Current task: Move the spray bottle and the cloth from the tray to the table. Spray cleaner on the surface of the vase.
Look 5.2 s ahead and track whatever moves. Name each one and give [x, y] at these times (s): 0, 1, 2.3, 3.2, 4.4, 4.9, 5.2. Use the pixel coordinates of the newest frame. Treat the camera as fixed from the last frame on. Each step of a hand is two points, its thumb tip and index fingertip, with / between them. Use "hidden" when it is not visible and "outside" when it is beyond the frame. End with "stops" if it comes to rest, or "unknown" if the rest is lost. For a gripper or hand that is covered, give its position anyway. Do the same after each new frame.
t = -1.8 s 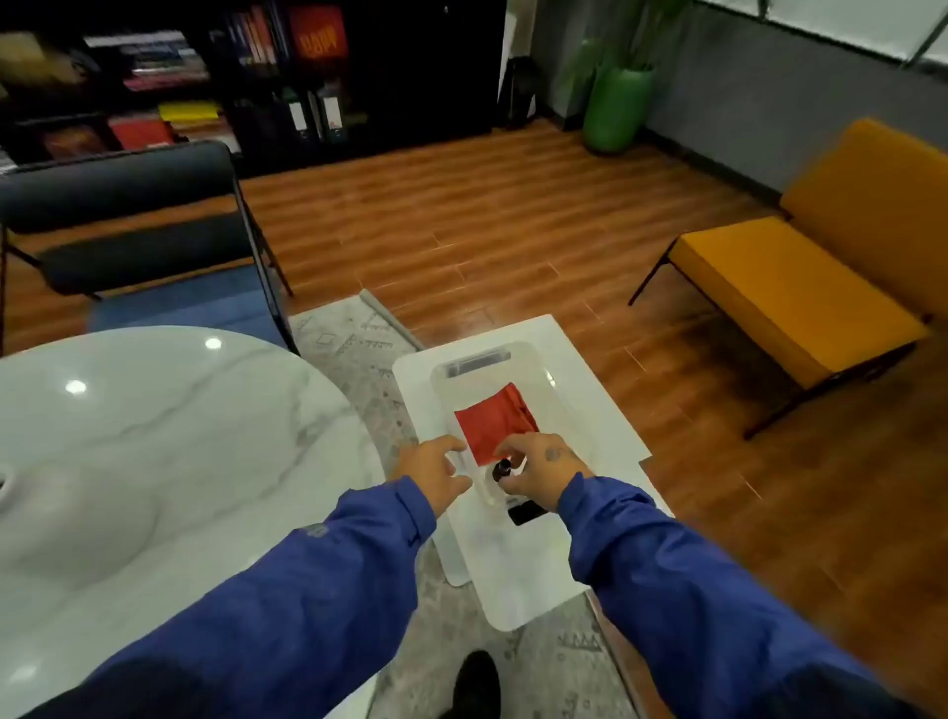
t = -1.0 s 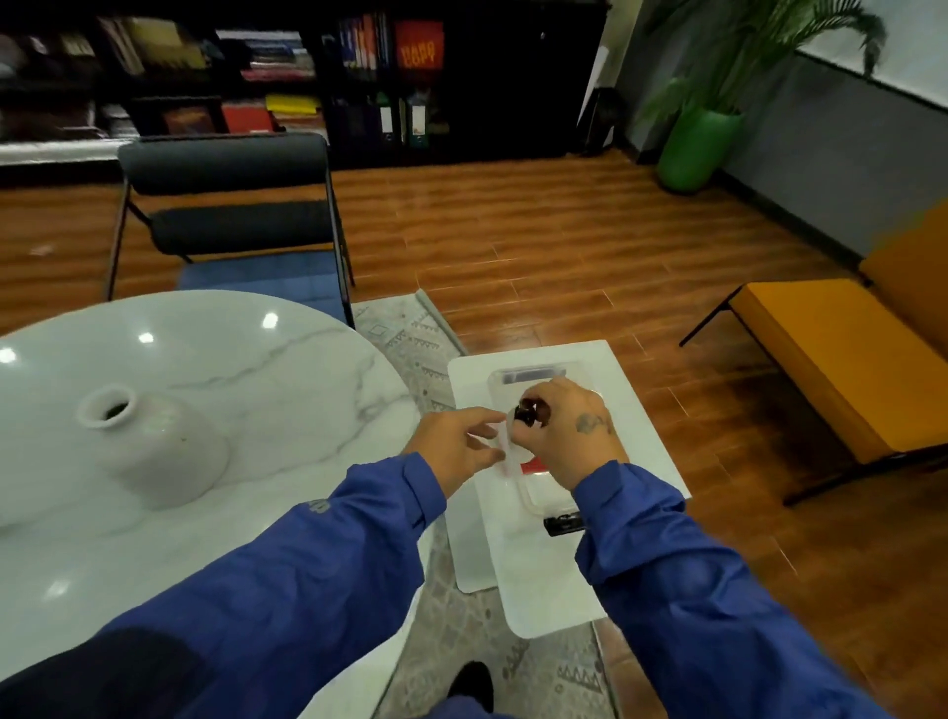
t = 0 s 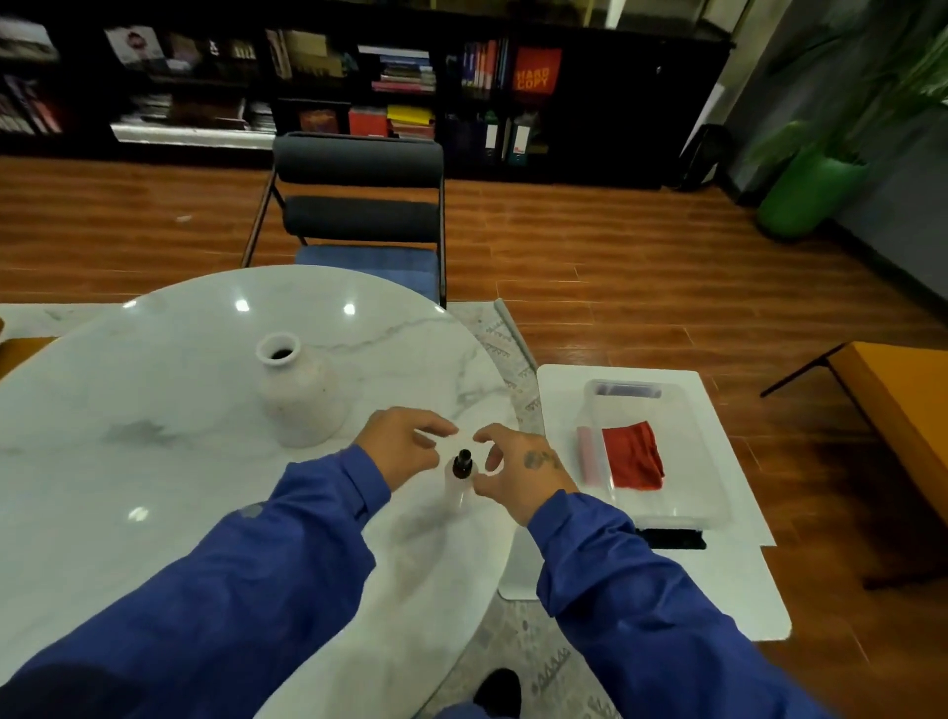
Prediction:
clear spray bottle with black nozzle: [459, 482] [459, 482] [459, 482] [459, 482] [459, 482] [463, 478] [439, 464]
red cloth: [630, 455] [630, 455] [645, 433] [317, 469] [238, 612] stops
left hand: [431, 459]/[454, 436] [618, 453]/[594, 418] [612, 440]/[593, 401] [334, 416]/[324, 409] [233, 528]/[239, 513] [353, 492]/[364, 469] [342, 481]/[354, 453]
right hand: [471, 468]/[476, 435] [625, 434]/[615, 424] [645, 434]/[639, 417] [333, 453]/[369, 440] [415, 526]/[434, 523] [439, 487]/[471, 465] [418, 467]/[442, 448]

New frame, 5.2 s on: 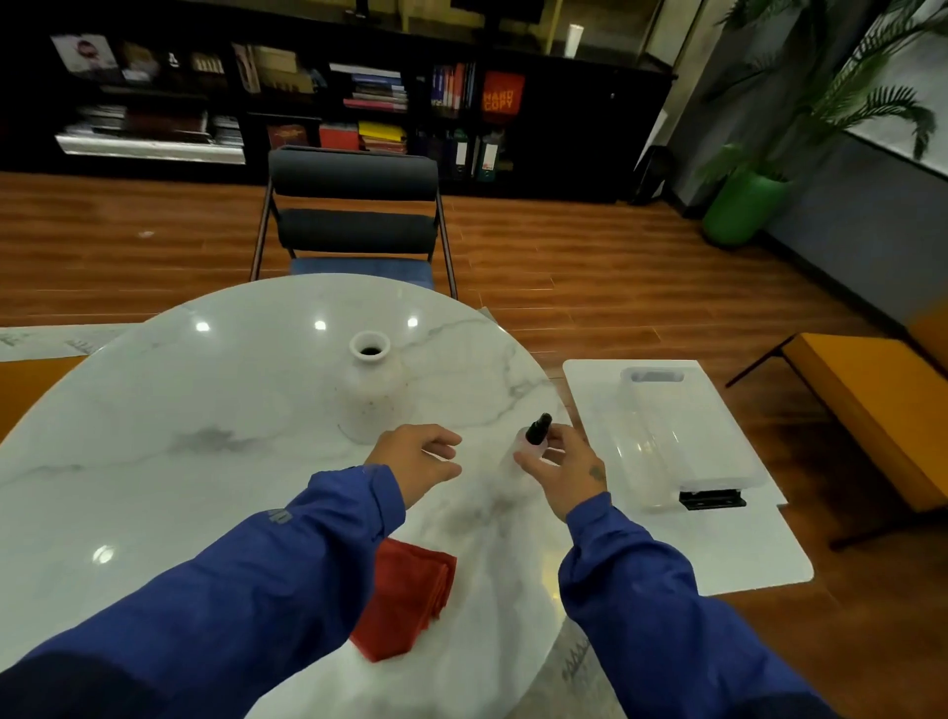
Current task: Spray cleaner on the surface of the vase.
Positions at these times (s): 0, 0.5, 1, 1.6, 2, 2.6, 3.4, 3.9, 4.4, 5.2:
clear spray bottle with black nozzle: [530, 446] [478, 400] [506, 434] [486, 444] [489, 433] [493, 433] [490, 440] [485, 436] [481, 438] [468, 436]
left hand: [458, 465]/[461, 440] [479, 452]/[466, 404] [426, 407]/[409, 371] [380, 359]/[384, 335] [398, 357]/[370, 335] [393, 361]/[367, 348] [386, 366]/[383, 332] [385, 367]/[383, 326] [389, 366]/[383, 325] [393, 362]/[372, 325]
right hand: [518, 448]/[536, 431] [482, 396]/[505, 349] [487, 397]/[516, 343] [465, 445]/[474, 388] [470, 440]/[479, 375] [474, 441]/[479, 377] [473, 447]/[474, 385] [466, 443]/[469, 377] [461, 444]/[466, 383] [452, 445]/[454, 390]

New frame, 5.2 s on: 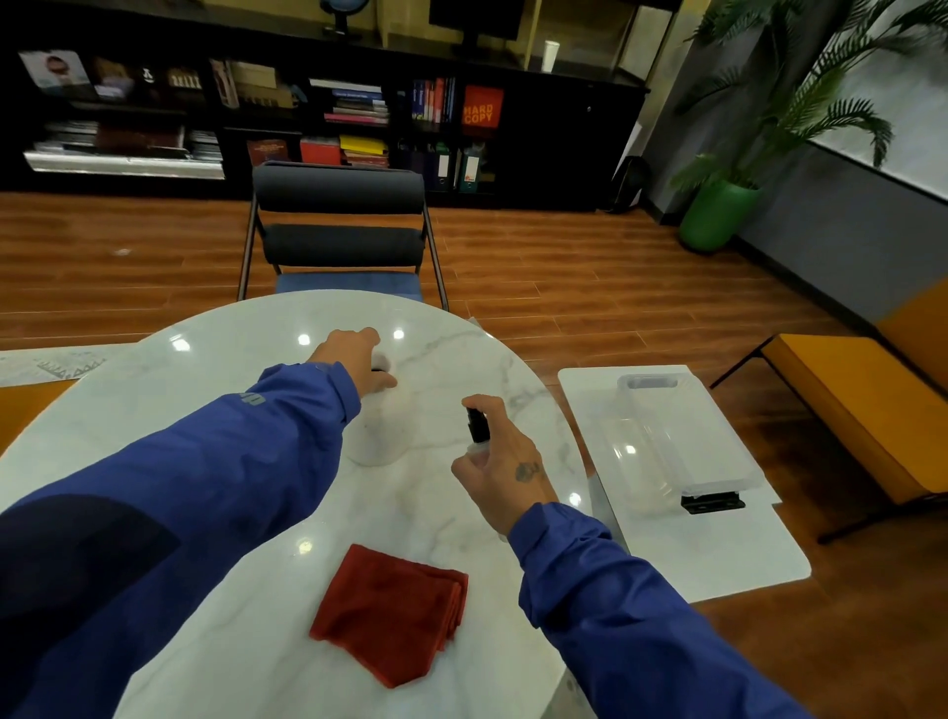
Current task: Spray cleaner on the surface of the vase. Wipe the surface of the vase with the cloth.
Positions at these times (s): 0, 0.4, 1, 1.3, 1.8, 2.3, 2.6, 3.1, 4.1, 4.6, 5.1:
clear spray bottle with black nozzle: [480, 451] [478, 439] [275, 494] [186, 572] [174, 612] [171, 618] [171, 618] [171, 618] hidden hidden hidden
red cloth: [391, 611] [391, 611] [391, 611] [391, 611] [391, 611] [391, 611] [391, 611] [391, 612] [450, 447] [398, 409] [406, 417]
left hand: [397, 378]/[373, 341] [401, 396]/[393, 364] [254, 547]/[256, 514] [162, 625]/[162, 588] [151, 664]/[137, 628] [251, 663]/[241, 622] [325, 612]/[304, 577] [362, 601]/[348, 578] [395, 364]/[394, 356] [389, 383]/[365, 349] [389, 381]/[367, 349]
right hand: [464, 461]/[465, 405] [457, 449]/[471, 388] [238, 525]/[249, 478] [157, 585]/[159, 563] [149, 647]/[145, 607] [291, 588]/[283, 550] [395, 582]/[393, 549] [413, 588]/[401, 550] [455, 429]/[457, 410] [427, 403]/[406, 383] [428, 398]/[411, 388]

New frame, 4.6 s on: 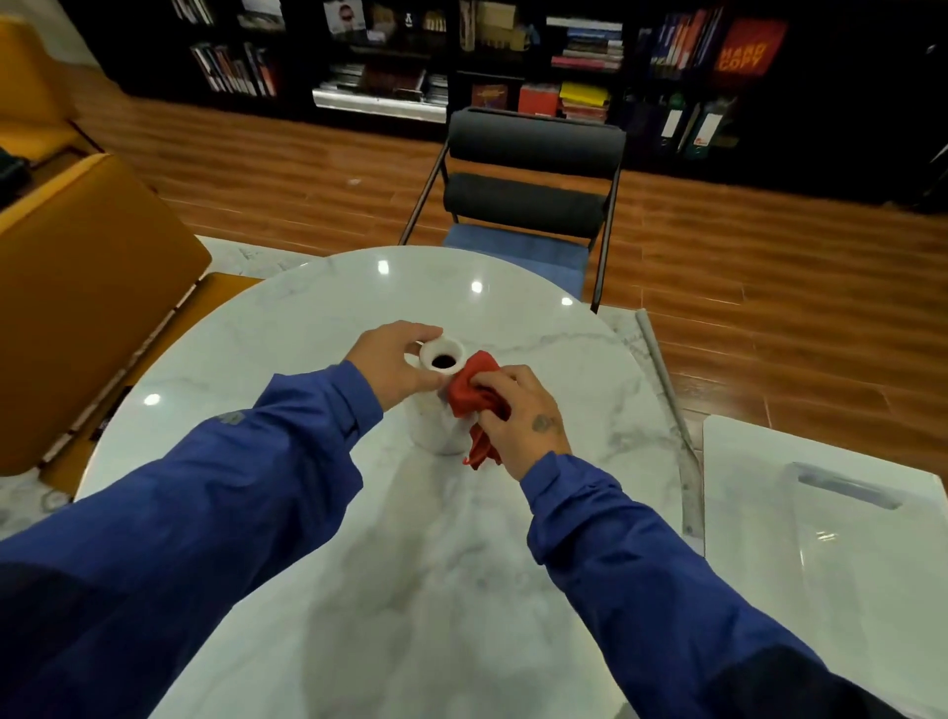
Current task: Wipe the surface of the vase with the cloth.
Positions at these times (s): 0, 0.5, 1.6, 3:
right hand: [488, 412]/[470, 382] [491, 406]/[476, 389] [487, 388]/[471, 366] [491, 423]/[485, 383]

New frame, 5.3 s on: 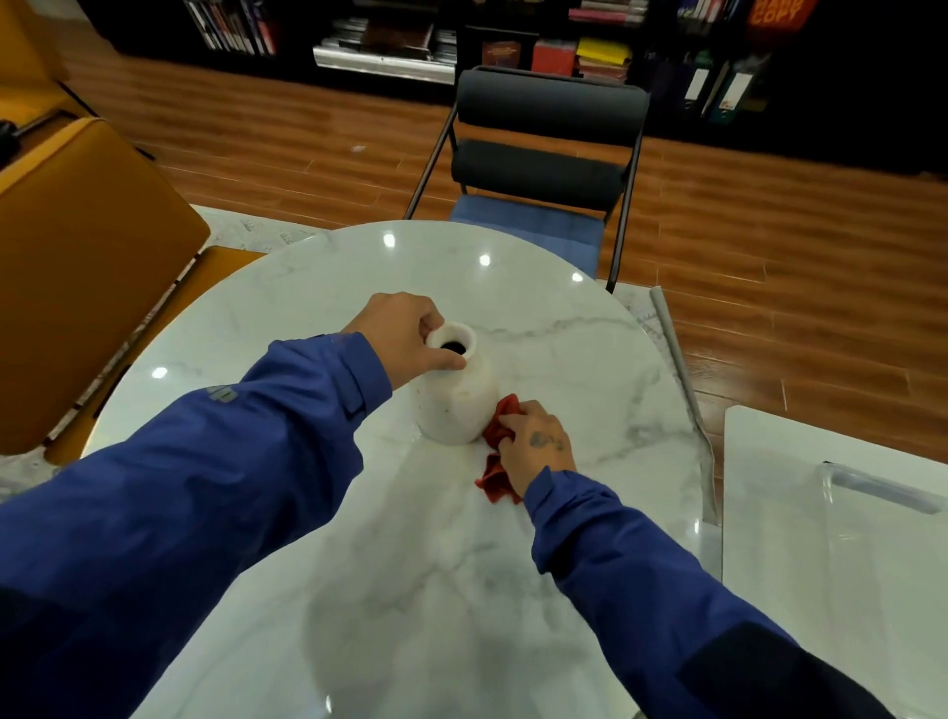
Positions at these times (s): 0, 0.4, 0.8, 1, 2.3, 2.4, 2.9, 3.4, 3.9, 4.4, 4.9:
red cloth: [499, 446] [502, 445] [500, 428] [467, 411] [442, 415] [448, 414] [485, 407] [483, 397] [460, 413] [481, 400] [481, 458]
white ceramic vase: [455, 391] [455, 392] [451, 392] [442, 391] [435, 384] [432, 384] [449, 387] [444, 388] [435, 392] [443, 395] [451, 393]
left hand: [465, 359]/[439, 330] [465, 360]/[440, 331] [464, 360]/[438, 330] [465, 361]/[438, 330] [460, 353]/[430, 329] [462, 353]/[432, 328] [430, 333]/[455, 310] [445, 367]/[458, 319] [450, 368]/[447, 321] stops
right hand: [508, 435]/[492, 424] [518, 428]/[507, 417] [519, 418]/[503, 396] [477, 409]/[463, 389] [448, 407]/[440, 387] [455, 400]/[447, 381] [502, 379]/[495, 359] [493, 373]/[488, 354] [468, 395]/[462, 377] [492, 377]/[487, 356] [486, 448]/[473, 433]

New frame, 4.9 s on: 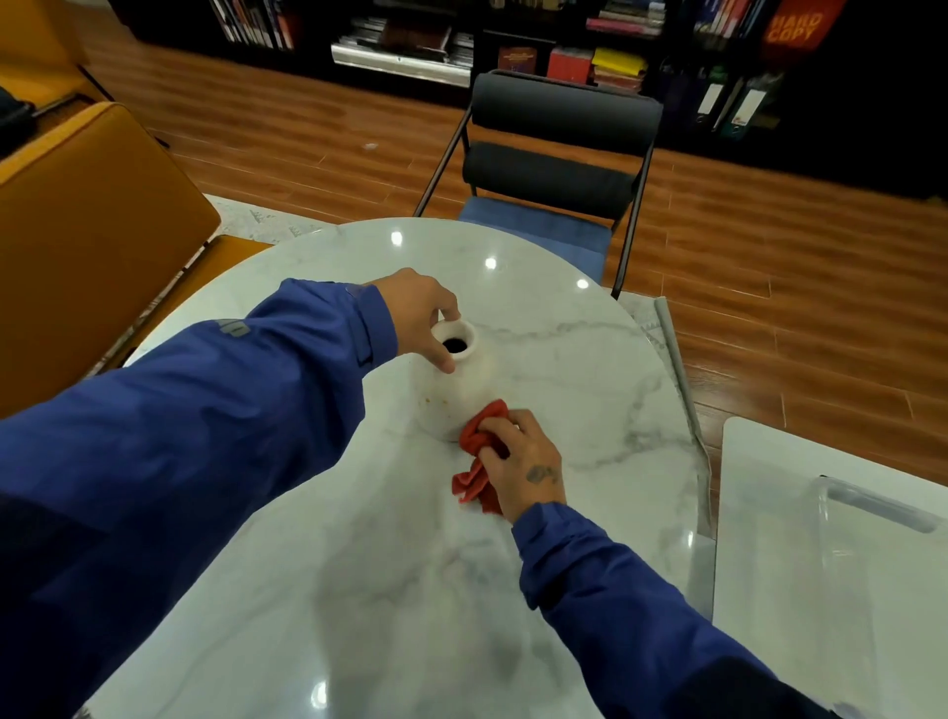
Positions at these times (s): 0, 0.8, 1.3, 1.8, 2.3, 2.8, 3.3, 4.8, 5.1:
red cloth: [480, 454] [496, 449] [498, 443] [499, 427] [476, 395] [511, 471] [440, 484] [470, 408] [486, 383]
left hand: [456, 365]/[452, 318] [457, 365]/[452, 318] [457, 368]/[453, 319] [456, 368]/[450, 319] [458, 370]/[450, 318] [476, 364]/[440, 330] [465, 357]/[463, 312] [457, 348]/[438, 320] [459, 348]/[442, 320]
right hand: [485, 445]/[473, 429] [509, 438]/[494, 433] [517, 429]/[496, 426] [514, 409]/[502, 394] [487, 384]/[478, 363] [517, 443]/[511, 439] [446, 467]/[442, 452] [480, 403]/[473, 384] [495, 357]/[476, 344]

